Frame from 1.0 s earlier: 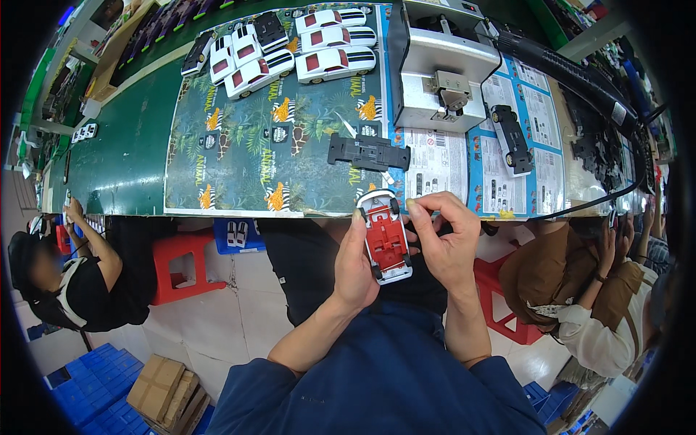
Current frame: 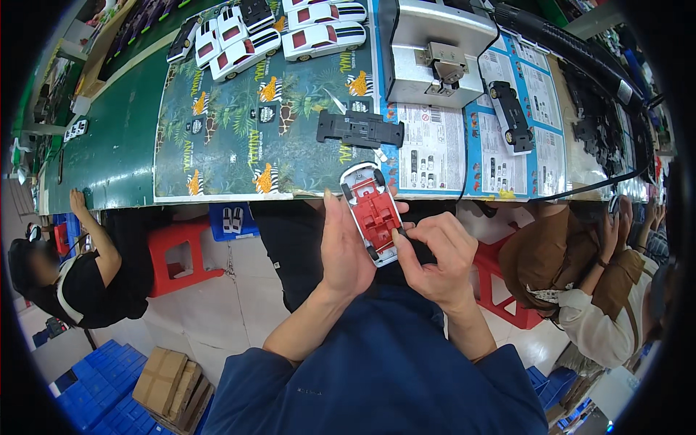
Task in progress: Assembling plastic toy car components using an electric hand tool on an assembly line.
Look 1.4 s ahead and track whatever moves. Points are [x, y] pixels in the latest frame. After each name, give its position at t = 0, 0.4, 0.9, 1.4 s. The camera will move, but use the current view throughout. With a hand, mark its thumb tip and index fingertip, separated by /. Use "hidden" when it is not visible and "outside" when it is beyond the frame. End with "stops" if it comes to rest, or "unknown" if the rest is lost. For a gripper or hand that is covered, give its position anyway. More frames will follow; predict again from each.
white toy car body with red interior: [374, 214] [374, 214] [369, 212] [352, 213]
left hand: [318, 198]/[377, 181] [318, 197]/[376, 180] [317, 197]/[373, 179] [301, 197]/[355, 177]
right hand: [405, 236]/[415, 236] [405, 234]/[414, 234] [400, 232]/[413, 232] [375, 159]/[377, 134]

